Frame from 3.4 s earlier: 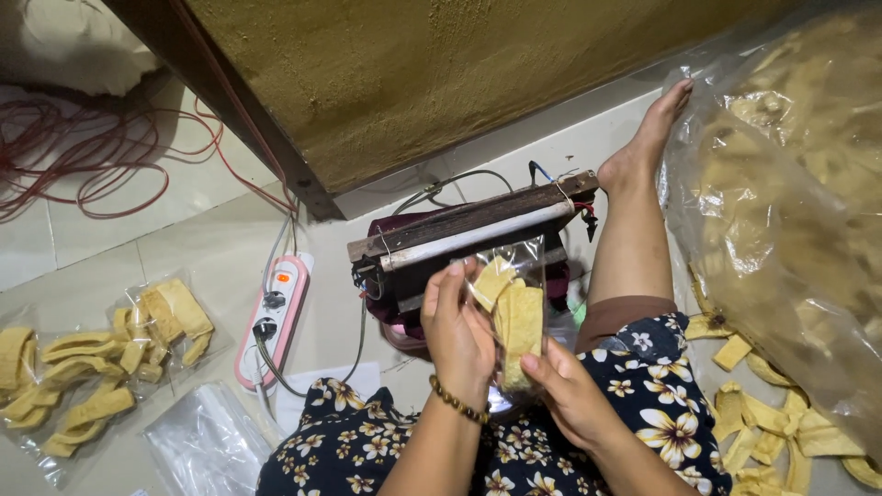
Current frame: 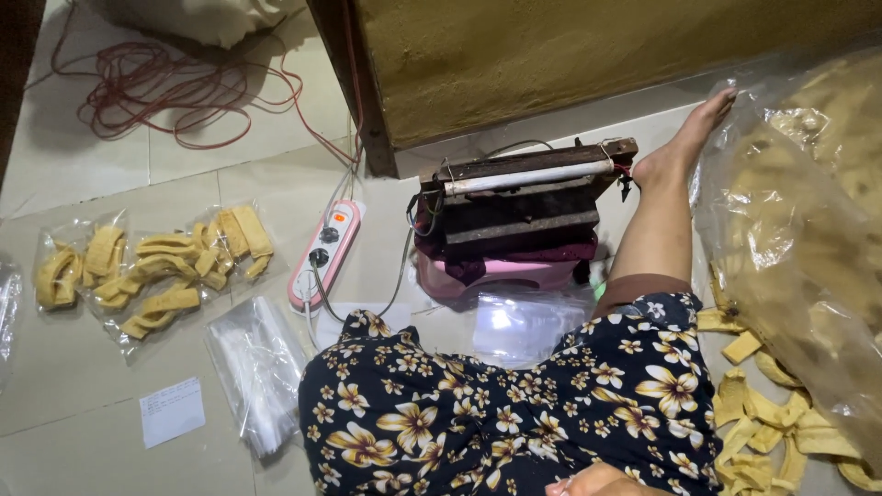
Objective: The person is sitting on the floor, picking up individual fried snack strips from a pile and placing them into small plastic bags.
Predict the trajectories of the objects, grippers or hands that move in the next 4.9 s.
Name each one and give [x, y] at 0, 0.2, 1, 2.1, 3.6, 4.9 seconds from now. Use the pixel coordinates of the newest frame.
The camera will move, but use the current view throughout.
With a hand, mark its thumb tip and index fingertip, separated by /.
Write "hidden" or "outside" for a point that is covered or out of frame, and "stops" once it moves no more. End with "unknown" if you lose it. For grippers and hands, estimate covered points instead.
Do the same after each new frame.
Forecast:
clear packet of flat yellow snack strips: hidden [664, 441] [547, 292] [544, 264] [551, 285] [451, 190]
right hand: [732, 98]/[729, 103] [730, 101]/[724, 107] [737, 76]/[738, 89] [735, 74]/[739, 88] [731, 81]/[734, 93] [774, 83]/[769, 84]

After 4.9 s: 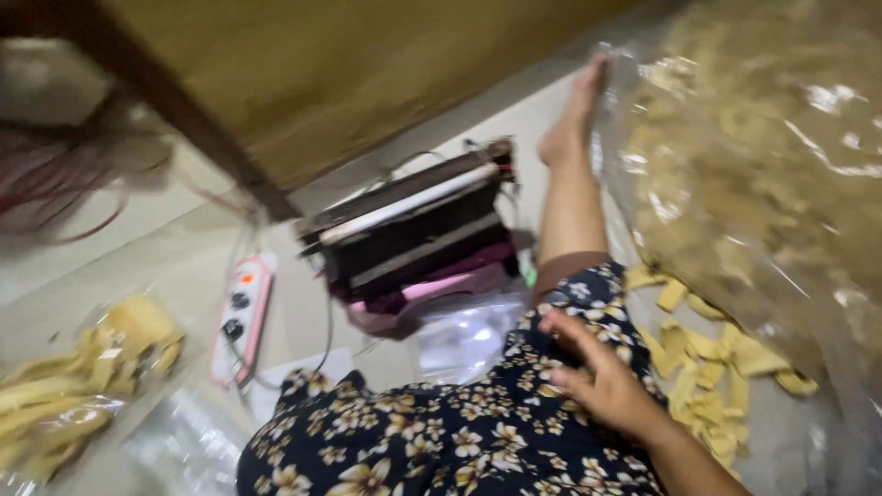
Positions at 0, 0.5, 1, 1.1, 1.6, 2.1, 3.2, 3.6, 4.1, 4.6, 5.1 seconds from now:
clear packet of flat yellow snack strips: [39, 434] hidden hidden hidden hidden hidden hidden hidden outside stops
small clear plastic bag: hidden hidden hidden [441, 345] [489, 429] [565, 481] [406, 446] [439, 447] [532, 474] [509, 479] [500, 465]
bunch of curved yellow snack strips: hidden hidden hidden hidden hidden hidden [700, 358] [713, 346] [593, 384] [570, 380] [547, 380]
left hand: outside/[409, 363] [438, 373]/[421, 340] [415, 361]/[408, 326] [420, 362]/[394, 322] [480, 469]/[489, 430] [545, 459]/[545, 431] [369, 436]/[371, 425] [424, 460]/[422, 437] [493, 447]/[488, 421] [453, 452]/[454, 416] [454, 456]/[453, 407]
right hand: [604, 73]/[608, 70] [622, 68]/[616, 67] [618, 73]/[613, 71] [616, 74]/[612, 72] [617, 79]/[612, 76] [624, 77]/[619, 74] [617, 77]/[613, 74] [610, 78]/[606, 73] [600, 79]/[599, 75] [592, 83]/[597, 80] [580, 179]/[579, 162]

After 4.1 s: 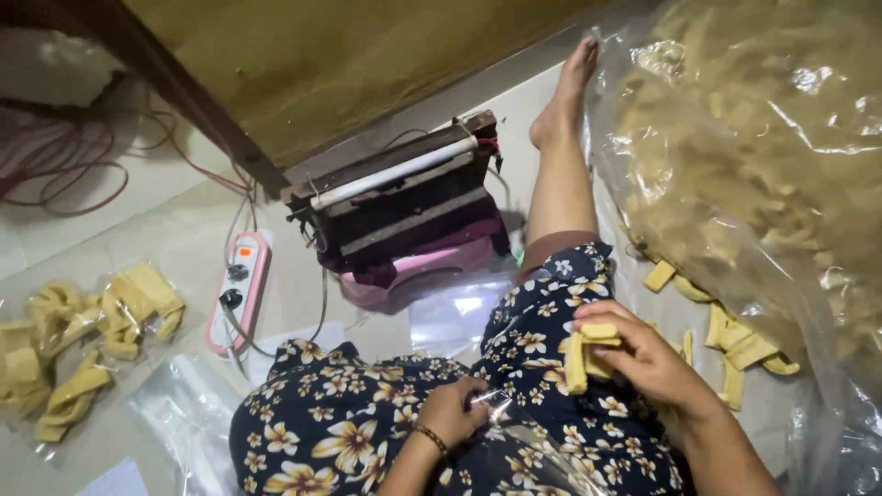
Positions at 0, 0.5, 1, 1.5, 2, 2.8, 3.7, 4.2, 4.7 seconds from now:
small clear plastic bag: [524, 438] [496, 432] [486, 413] [473, 432] [491, 442] [482, 444] [486, 423] [487, 406] [518, 459]
bunch of curved yellow snack strips: [586, 351] [563, 348] [539, 346] [520, 398] [510, 395] [539, 409] [526, 405] [489, 396] [504, 455]
left hand: [486, 412]/[482, 388] [443, 405]/[446, 373] [441, 403]/[442, 359] [445, 407]/[466, 395] [481, 407]/[492, 381] [464, 410]/[475, 374] [486, 441]/[507, 378] [473, 421]/[487, 357] [515, 479]/[524, 418]
right hand: [594, 43]/[597, 44] [587, 48]/[595, 49] [574, 144]/[575, 131] [534, 422]/[511, 418] [522, 423]/[517, 425] [544, 438]/[528, 387] [531, 416]/[498, 386] [488, 437]/[498, 359] [574, 380]/[572, 363]

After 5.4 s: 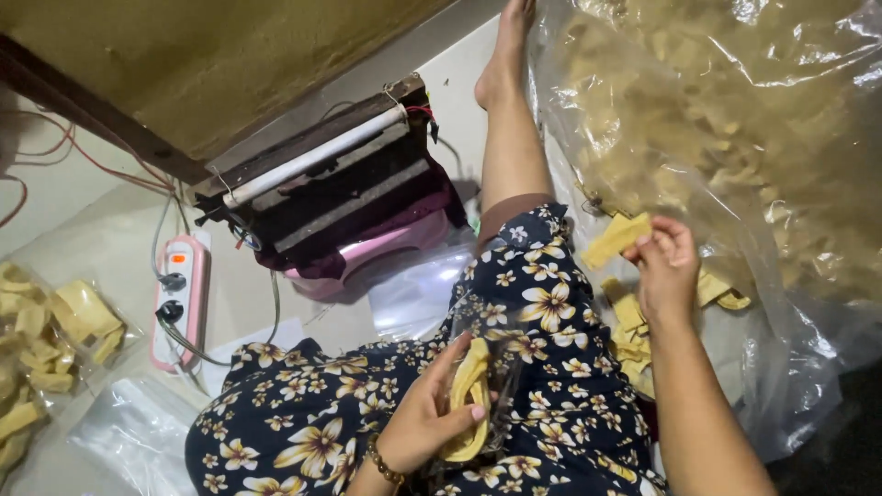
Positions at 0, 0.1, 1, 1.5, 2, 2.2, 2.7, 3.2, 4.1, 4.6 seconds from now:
small clear plastic bag: [482, 390] [489, 400] [471, 420] [463, 394] [460, 405] [463, 404] [435, 368] [395, 287] [369, 243] [343, 301]
bunch of curved yellow snack strips: [469, 400] [477, 408] [461, 441] [443, 404] [444, 409] [443, 409] [420, 373] [392, 292] [364, 257] hidden
single yellow snack strip: [616, 240] [597, 244] [489, 403] [482, 392] [477, 405] [473, 409] [451, 363] [416, 281] [382, 233] hidden
left hand: [486, 414]/[471, 334] [495, 421]/[481, 337] [475, 403]/[492, 379] [457, 410]/[462, 354] [436, 408]/[425, 382] [437, 419]/[435, 411] [384, 379]/[380, 366] [357, 305]/[357, 299] [301, 210]/[306, 210] [361, 307]/[362, 303]
right hand: [638, 252]/[647, 223] [617, 249]/[631, 216] [507, 369]/[509, 376] [514, 367]/[496, 314] [509, 380]/[510, 371] [506, 396]/[508, 390] [495, 341]/[484, 338] [435, 272]/[427, 272] [379, 175]/[378, 175] [352, 296]/[339, 297]

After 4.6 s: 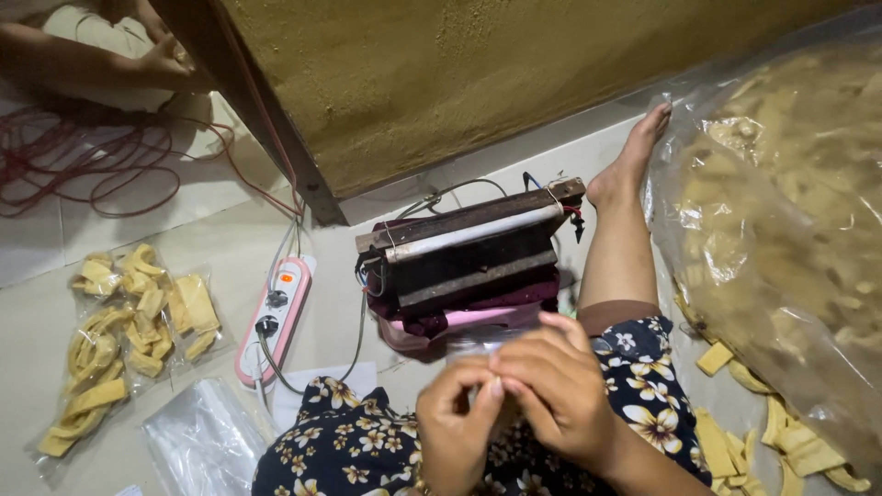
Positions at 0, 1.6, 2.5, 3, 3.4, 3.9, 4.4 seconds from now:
small clear plastic bag: hidden hidden hidden [484, 362] [561, 468] [577, 433] [532, 482]
handful of yellow snack strips: hidden hidden hidden [774, 427] [771, 422] [664, 452] [600, 489]
left hand: [502, 388]/[503, 384] [420, 412]/[416, 387] [469, 386]/[452, 352] [455, 366]/[458, 340] outside/[589, 475] [561, 466]/[558, 461] [505, 448]/[511, 438]
right hand: [505, 379]/[491, 375] [695, 112]/[686, 110] [696, 107]/[685, 106] [706, 114]/[693, 112] [696, 119]/[688, 115] [698, 121]/[686, 113] outside/[623, 493]

